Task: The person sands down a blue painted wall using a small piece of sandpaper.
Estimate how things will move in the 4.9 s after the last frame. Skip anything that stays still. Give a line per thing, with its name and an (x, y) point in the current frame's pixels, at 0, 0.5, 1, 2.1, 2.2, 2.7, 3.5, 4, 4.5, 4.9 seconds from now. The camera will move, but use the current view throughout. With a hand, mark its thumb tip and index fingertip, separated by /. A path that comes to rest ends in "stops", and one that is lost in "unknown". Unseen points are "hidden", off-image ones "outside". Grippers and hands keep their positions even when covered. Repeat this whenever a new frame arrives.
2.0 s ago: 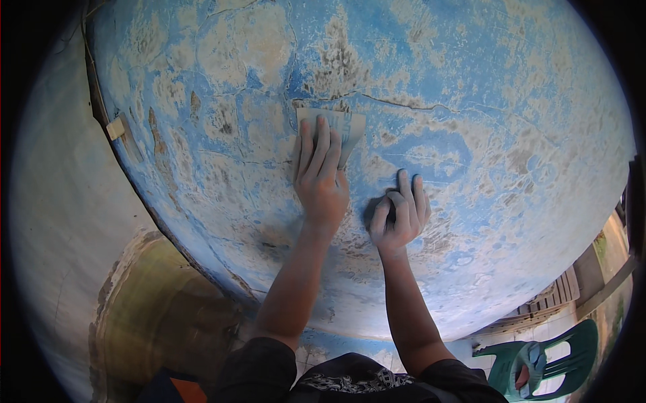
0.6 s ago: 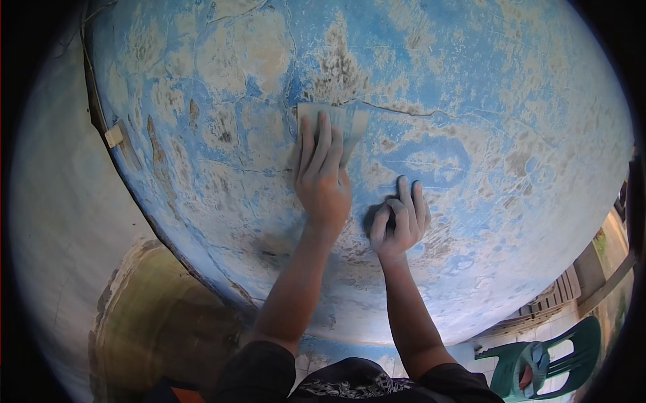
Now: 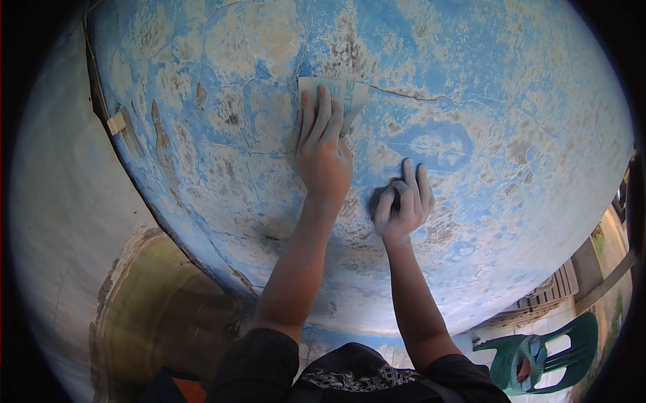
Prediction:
small piece of sandpaper: (335, 101) (336, 140) (330, 133) (334, 152) (332, 130) (333, 134) (337, 185) (337, 176) (333, 132) (351, 235)
left hand: (333, 134)/(337, 101) (336, 169)/(340, 139) (328, 160)/(331, 131) (339, 174)/(339, 147) (334, 161)/(335, 131) (336, 164)/(336, 135) (338, 204)/(337, 176) (336, 200)/(336, 174) (337, 159)/(336, 136) (342, 237)/(343, 224)
right hand: (395, 185)/(393, 182) (387, 166)/(393, 152) (386, 163)/(390, 152) (387, 172)/(389, 169) (386, 171)/(389, 167) (386, 172)/(389, 170) (386, 174)/(387, 173) (383, 177)/(383, 177) (387, 180)/(387, 177) (375, 227)/(370, 221)

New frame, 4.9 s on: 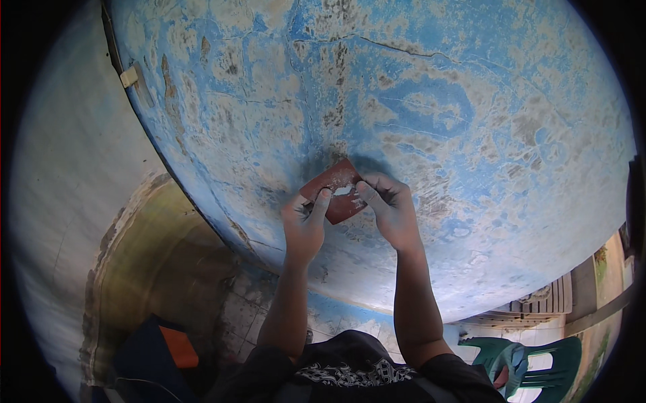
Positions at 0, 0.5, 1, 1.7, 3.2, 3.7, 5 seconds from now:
small piece of sandpaper: (336, 190) (338, 216) (336, 208) (322, 203) (320, 109) (314, 83) (321, 129)
left hand: (326, 191)/(330, 179) (340, 212)/(346, 202) (327, 208)/(331, 200) (320, 195)/(324, 191) (327, 121)/(319, 84) (327, 108)/(314, 70) (332, 145)/(328, 120)
right hand: (361, 185)/(358, 180) (337, 224)/(337, 224) (347, 203)/(350, 214) (319, 212)/(319, 212) (374, 102)/(389, 86) (376, 111)/(385, 100) (385, 120)/(386, 115)

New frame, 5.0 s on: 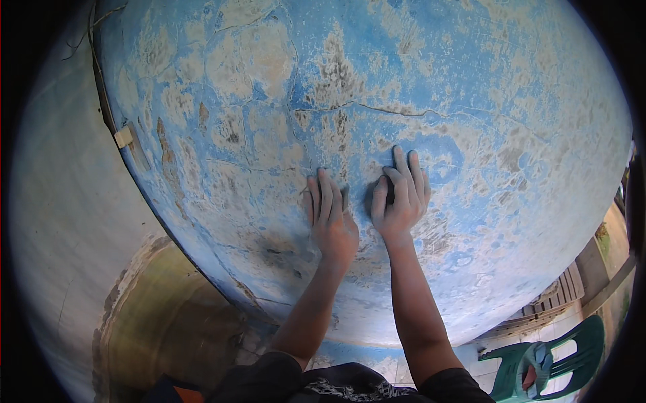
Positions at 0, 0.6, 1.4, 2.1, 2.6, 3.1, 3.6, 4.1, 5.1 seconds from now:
small piece of sandpaper: (325, 189) (315, 167) (334, 223) (345, 198) (352, 180) (345, 189) (347, 210) (348, 196) (348, 179)
left hand: (338, 204)/(331, 180) (330, 181)/(314, 158) (321, 220)/(331, 221) (299, 175)/(283, 148) (299, 183)/(287, 157) (318, 212)/(287, 182) (324, 220)/(280, 185) (331, 224)/(283, 181) (329, 226)/(280, 181)
right hand: (386, 176)/(386, 170) (381, 186)/(378, 185) (360, 220)/(358, 209) (381, 177)/(383, 149) (346, 191)/(349, 167) (339, 200)/(340, 176) (345, 223)/(341, 198) (344, 210)/(340, 176) (344, 193)/(339, 157)

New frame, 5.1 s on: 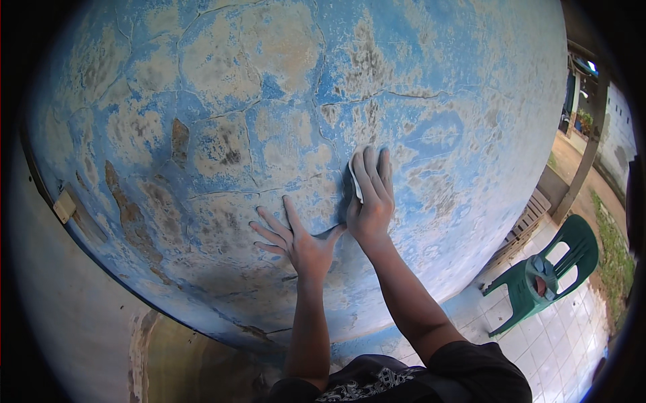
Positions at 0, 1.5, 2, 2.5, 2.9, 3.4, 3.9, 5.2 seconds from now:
small piece of sandpaper: (365, 172) (366, 169) (367, 170) (376, 184) (372, 198) (378, 196) (372, 200) (364, 159)
left hand: (343, 228)/(278, 199) (341, 204)/(282, 180) stops
right hand: (361, 188)/(354, 152) (361, 186)/(356, 155) (358, 180)/(348, 149) (363, 194)/(362, 164) (358, 210)/(355, 179) (367, 207)/(363, 179) (360, 214)/(359, 188) (354, 183)/(347, 149)

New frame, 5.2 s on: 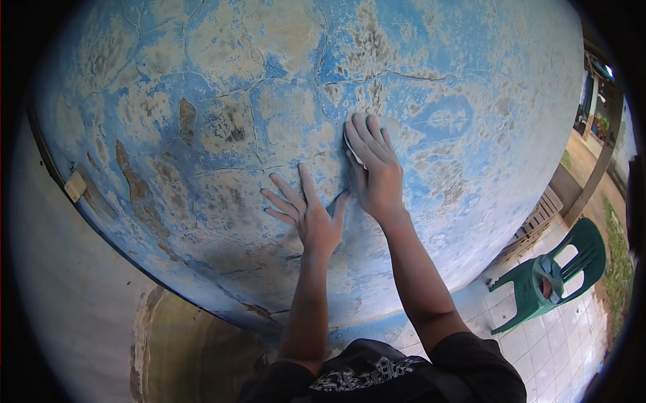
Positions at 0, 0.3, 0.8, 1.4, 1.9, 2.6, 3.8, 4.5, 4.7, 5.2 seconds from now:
small piece of sandpaper: (368, 140) (379, 193) (379, 188) (379, 188) (367, 182) (378, 146) (368, 161) (378, 166) (373, 139) (371, 137)
right hand: (359, 163)/(351, 129) (366, 204)/(363, 176) (364, 195)/(362, 167) (367, 195)/(368, 172) (357, 191)/(355, 168) (366, 155)/(361, 124) (351, 173)/(352, 145) (361, 169)/(364, 148) (360, 148)/(358, 119) (356, 154)/(351, 123)

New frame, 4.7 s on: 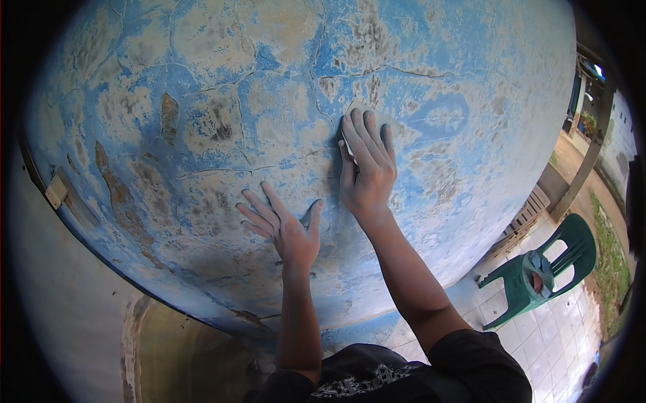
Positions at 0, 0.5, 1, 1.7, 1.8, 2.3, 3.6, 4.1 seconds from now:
small piece of sandpaper: (366, 138) (365, 135) (362, 125) (373, 166) (368, 194) (370, 184) (370, 136) (367, 179)
right hand: (352, 148)/(351, 116) (348, 153)/(343, 121) (350, 143)/(341, 111) (357, 186)/(352, 154) (355, 207)/(352, 177) (357, 201)/(349, 171) (354, 155)/(346, 117) (352, 192)/(347, 158)

